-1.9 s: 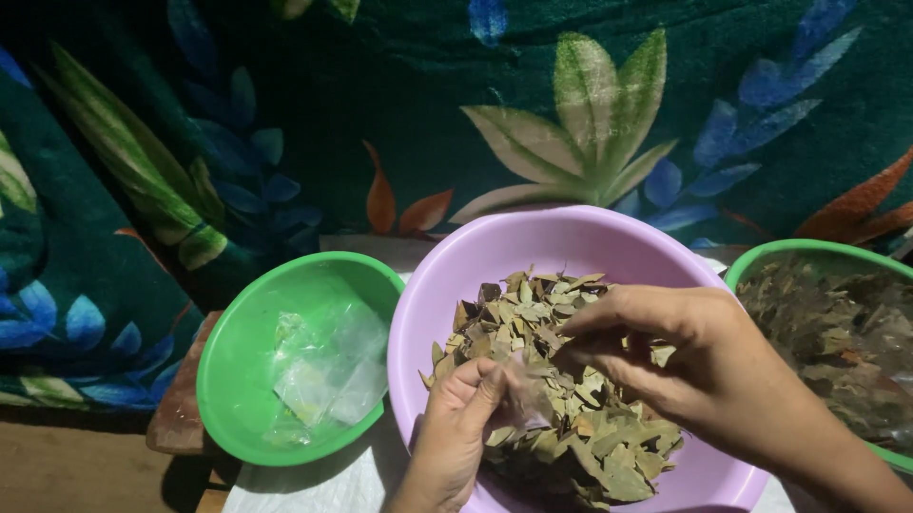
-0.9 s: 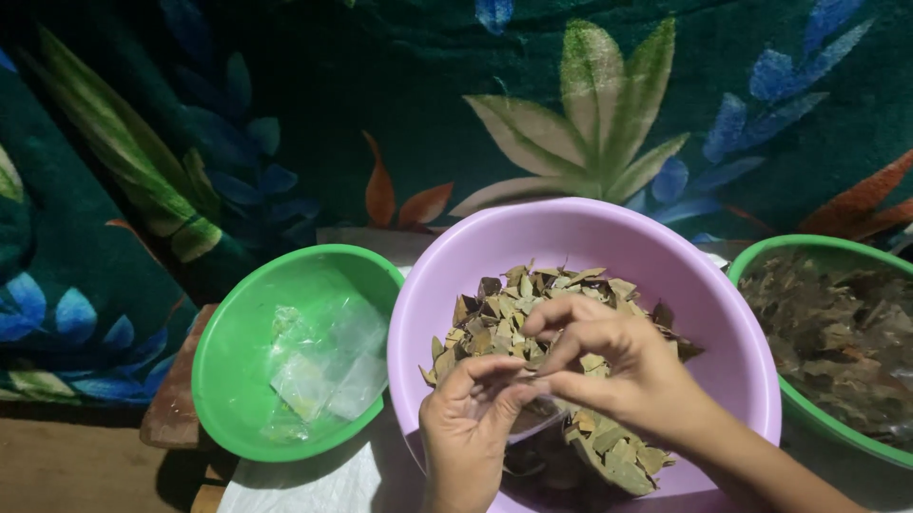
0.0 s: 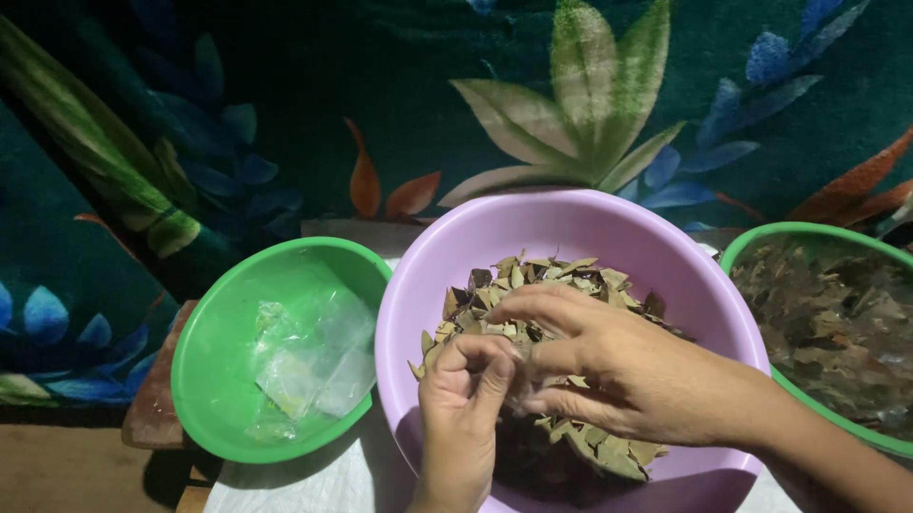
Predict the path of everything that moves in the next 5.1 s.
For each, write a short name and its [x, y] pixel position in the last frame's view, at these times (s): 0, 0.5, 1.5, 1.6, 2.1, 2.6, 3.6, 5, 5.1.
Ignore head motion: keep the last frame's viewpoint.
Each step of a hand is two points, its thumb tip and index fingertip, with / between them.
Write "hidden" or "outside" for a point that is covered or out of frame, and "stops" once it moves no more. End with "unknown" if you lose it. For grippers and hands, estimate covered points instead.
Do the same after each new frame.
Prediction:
small clear plastic bag: [514, 373] [478, 367] [490, 376] [501, 379] [526, 398] [538, 407] [560, 393] [530, 402] [531, 398]
dried bay leaf: hidden hidden [612, 290] [613, 281] [537, 391] hidden hidden hidden hidden
left hand: [509, 358]/[505, 363] [465, 354]/[454, 344] [496, 367]/[507, 352] [508, 373]/[522, 360] [533, 379]/[541, 381] [568, 413]/[570, 388] [557, 408]/[525, 335] [547, 392]/[502, 329] [542, 386]/[501, 325]
right hand: [529, 412]/[499, 382] [623, 292]/[600, 291] [618, 293]/[618, 284] [621, 282]/[614, 274] [556, 430]/[565, 423] [563, 396]/[557, 371] [592, 379]/[579, 362] [575, 401]/[576, 403] [574, 401]/[579, 403]

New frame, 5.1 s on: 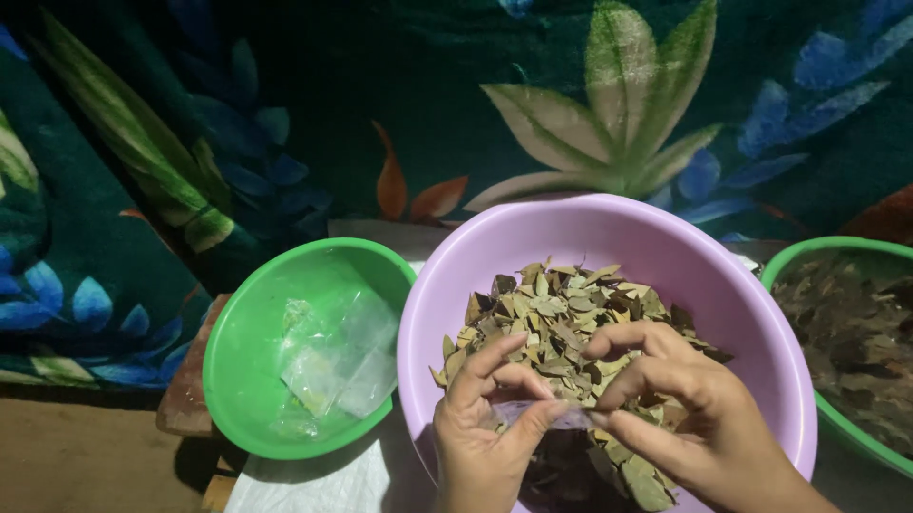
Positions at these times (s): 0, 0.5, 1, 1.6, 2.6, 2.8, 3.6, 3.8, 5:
small clear plastic bag: [552, 413] [545, 419] [562, 395] [565, 394] [555, 433] [556, 431] [606, 455] [638, 446] [846, 337]
left hand: [564, 402]/[524, 337] [571, 402]/[513, 330] [552, 404]/[514, 333] [578, 418]/[523, 328] [577, 429]/[558, 364] [586, 431]/[550, 358] [589, 453]/[580, 375] [601, 453]/[593, 366] [524, 416]/[506, 364]
right hand: [598, 419]/[603, 421] [576, 421]/[587, 427] [613, 399]/[628, 405] [590, 391]/[594, 397] [568, 460]/[572, 429] [578, 447]/[580, 418] [644, 470]/[655, 464] [717, 447]/[679, 432] [871, 357]/[864, 341]

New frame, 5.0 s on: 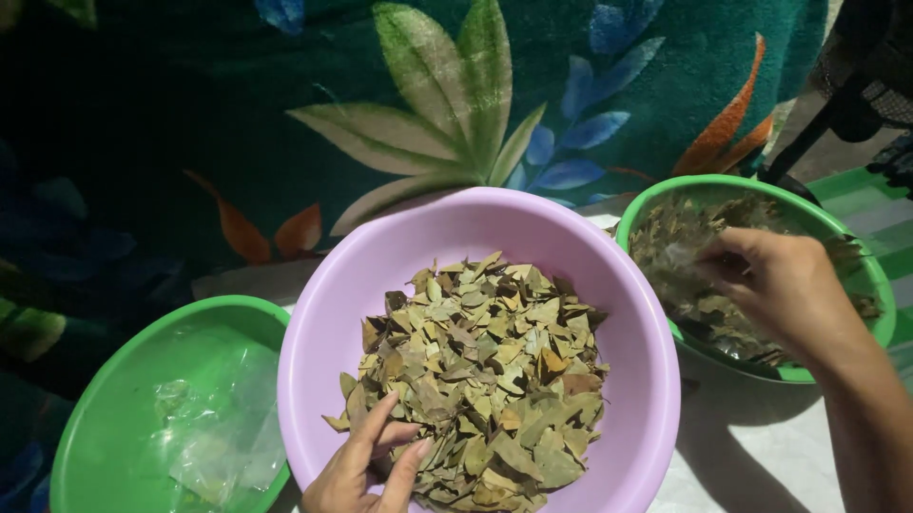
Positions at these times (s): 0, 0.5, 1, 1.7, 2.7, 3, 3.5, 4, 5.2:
small clear plastic bag: [690, 271] [723, 214] [714, 203] [688, 210] hidden hidden hidden hidden hidden
small clear plastic bag: hidden hidden hidden hidden hidden hidden hidden [209, 367] [414, 380]
pinch of dried bay leaves: hidden hidden hidden hidden hidden hidden [525, 380] [527, 351] [466, 354]
left hand: [423, 437]/[394, 389] [422, 437]/[394, 388] [418, 439]/[392, 388] [422, 439]/[393, 391] [316, 447]/[275, 405] [159, 435]/[128, 403] [275, 394]/[246, 365] [224, 381]/[204, 360] [408, 381]/[420, 381]
right hand: [712, 283]/[703, 271] [732, 189]/[727, 182] [761, 176]/[744, 168] [696, 179]/[684, 178] [482, 354]/[427, 330] [510, 354]/[496, 368] [525, 384]/[516, 389] [529, 364]/[537, 365] [475, 356]/[462, 352]

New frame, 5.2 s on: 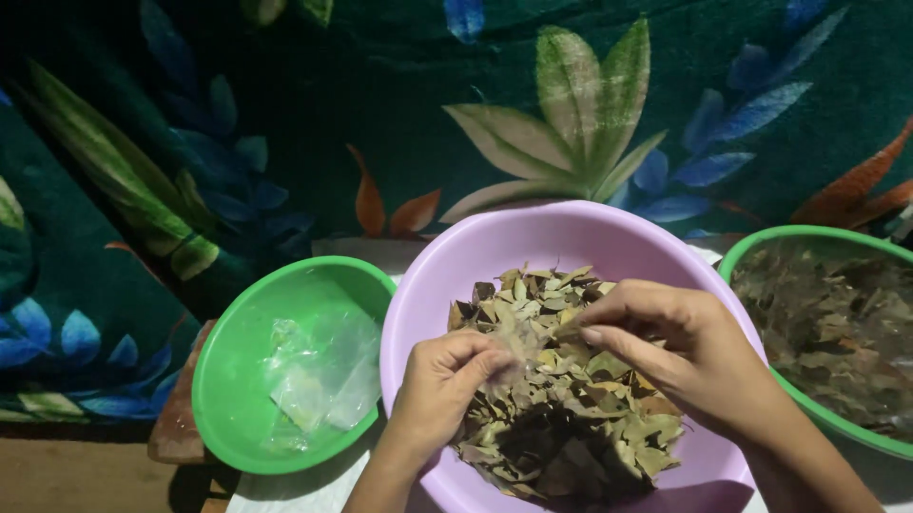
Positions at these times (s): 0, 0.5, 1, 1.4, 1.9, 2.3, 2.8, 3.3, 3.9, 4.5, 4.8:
small clear plastic bag: [511, 353] [532, 379] [533, 387] [527, 387] [482, 379] [503, 382] [506, 383] [505, 399] [507, 385] [520, 388] [539, 388]
pinch of dried bay leaves: [575, 333] [557, 354] [560, 361] [557, 365] [535, 338] [552, 324] [563, 345] [574, 350] [540, 381] [538, 376] [551, 367]
left hand: [506, 353]/[516, 357] [524, 374]/[537, 374] [523, 384]/[534, 372] [513, 371]/[518, 374] [473, 361]/[480, 383] [499, 397]/[497, 389] [485, 394]/[499, 392] [486, 389]/[476, 344] [485, 379]/[490, 355] [505, 395]/[501, 349] [531, 416]/[520, 351]
right hand: [585, 336]/[570, 332] [564, 356]/[561, 361] [560, 369]/[564, 373] [558, 378]/[566, 382] [545, 349]/[527, 342] [562, 329]/[546, 322] [572, 342]/[557, 341] [586, 355]/[572, 347] [564, 392]/[541, 399] [531, 391]/[543, 392] [558, 356]/[566, 350]

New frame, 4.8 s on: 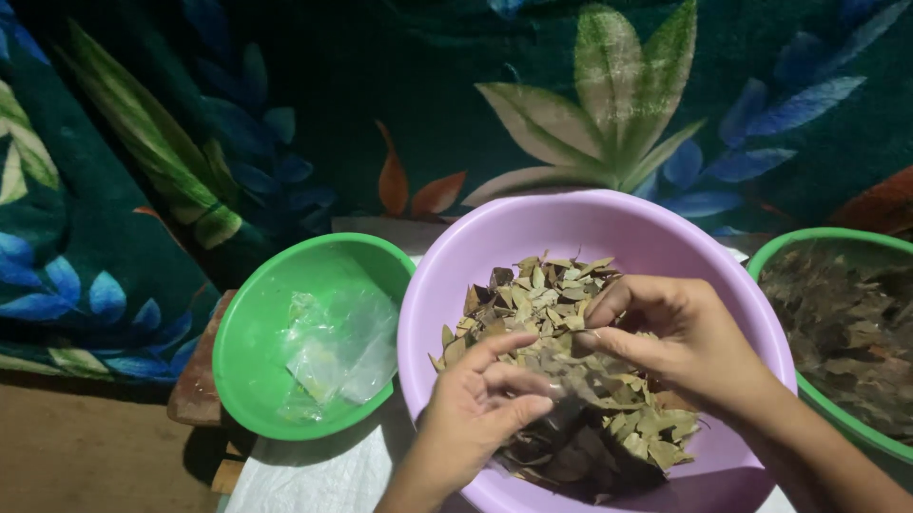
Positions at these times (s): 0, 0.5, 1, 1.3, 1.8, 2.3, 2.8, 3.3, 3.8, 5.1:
small clear plastic bag: [559, 376] [544, 374] [488, 344] [488, 341] [489, 343] [514, 350] [532, 363] [541, 364] [541, 356] [542, 386]
pinch of dried bay leaves: [573, 356] [547, 371] [491, 341] [490, 340] [491, 344] [511, 346] hidden hidden hidden hidden
dried bay leaf: hidden hidden hidden hidden hidden [580, 321] [559, 347] [572, 347] [610, 314] [585, 345]
left hand: [549, 404]/[540, 339] [545, 384]/[546, 350] [485, 361]/[489, 342] [480, 353]/[484, 342] [483, 356]/[489, 346] [508, 359]/[519, 343] [533, 361]/[541, 343] [530, 365]/[547, 350] [537, 376]/[521, 350] [544, 388]/[548, 380]
right hand: [581, 346]/[590, 340] [569, 361]/[524, 356] [584, 327]/[568, 318] [574, 308]/[573, 309] [599, 328]/[588, 335] [589, 310]/[583, 303] [589, 321]/[584, 308] [573, 353]/[561, 302] [603, 326]/[600, 270] [599, 348]/[588, 329]

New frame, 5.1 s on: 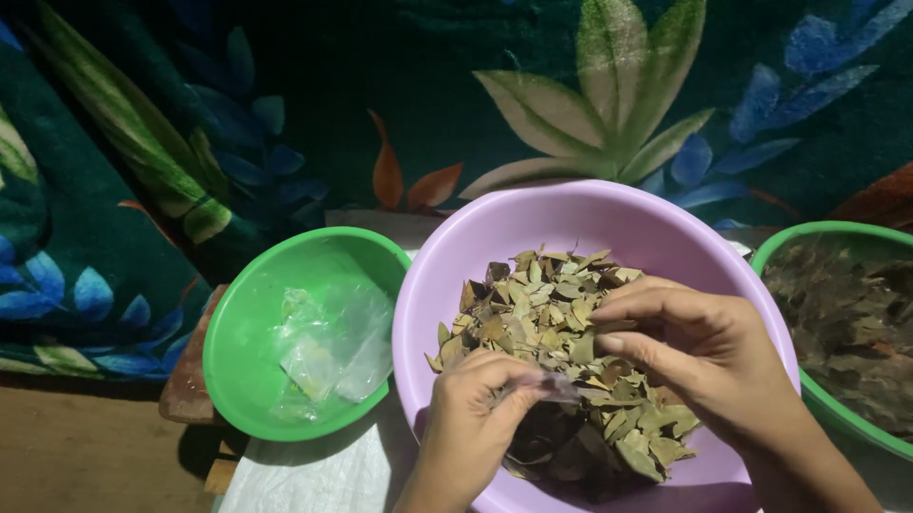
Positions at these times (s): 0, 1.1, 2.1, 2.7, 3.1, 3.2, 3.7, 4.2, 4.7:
small clear plastic bag: [542, 386] [560, 387] [540, 410] [533, 395] [538, 400] [541, 398] [545, 396] [541, 392] [568, 369]
dried bay leaf: [588, 345] [571, 367] hidden hidden hidden hidden hidden hidden [568, 362]
left hand: [544, 389]/[549, 380] [539, 390]/[538, 380] [545, 395]/[546, 373] [534, 380]/[518, 383] [535, 384]/[526, 385] [534, 382]/[526, 385] [533, 383]/[529, 386] [536, 385]/[528, 388] [549, 393]/[537, 348]
right hand: [603, 348]/[591, 329] [595, 376]/[583, 359] [553, 397]/[543, 391] [558, 398]/[538, 380] [568, 409]/[558, 388] [558, 419]/[543, 400] [565, 397]/[568, 393] [552, 408]/[543, 394] [599, 369]/[609, 364]

